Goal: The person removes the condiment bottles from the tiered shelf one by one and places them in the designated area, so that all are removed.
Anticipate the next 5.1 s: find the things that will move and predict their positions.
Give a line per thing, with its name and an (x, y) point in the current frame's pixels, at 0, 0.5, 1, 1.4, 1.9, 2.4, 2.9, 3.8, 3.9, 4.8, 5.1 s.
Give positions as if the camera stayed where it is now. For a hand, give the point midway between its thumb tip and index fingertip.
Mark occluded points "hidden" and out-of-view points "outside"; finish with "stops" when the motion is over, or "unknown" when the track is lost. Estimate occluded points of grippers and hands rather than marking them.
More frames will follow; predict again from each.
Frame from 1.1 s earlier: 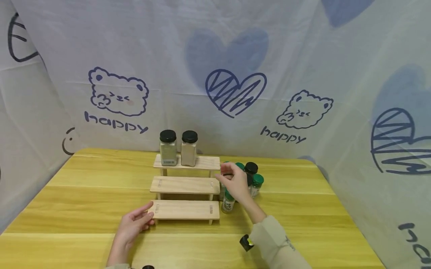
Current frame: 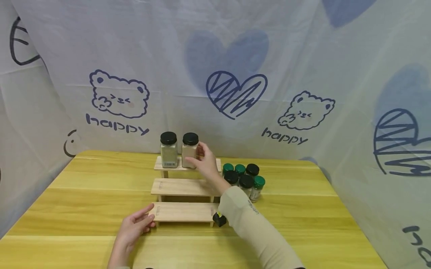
black-lidded square jar of beige powder: (190, 151) (196, 154) (210, 161) (220, 172) (235, 187) (249, 196) (252, 201) (245, 203) (245, 203) (244, 200) (244, 200)
right hand: (190, 148) (196, 152) (208, 159) (218, 169) (233, 182) (246, 191) (249, 195) (243, 199) (243, 199) (246, 191) (247, 184)

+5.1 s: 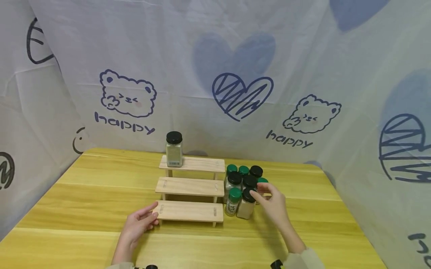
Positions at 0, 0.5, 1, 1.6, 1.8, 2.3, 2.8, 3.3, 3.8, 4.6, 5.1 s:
black-lidded labeled jar of greenish powder: (174, 149) (174, 149) (174, 149) (174, 149) (174, 149) (174, 149) (175, 152) (183, 154) (202, 157) (241, 180) (267, 191)
right hand: (250, 185) (236, 177) (221, 172) (203, 163) (195, 157) (179, 146) (179, 146) (186, 148) (205, 151) (244, 174) (268, 186)

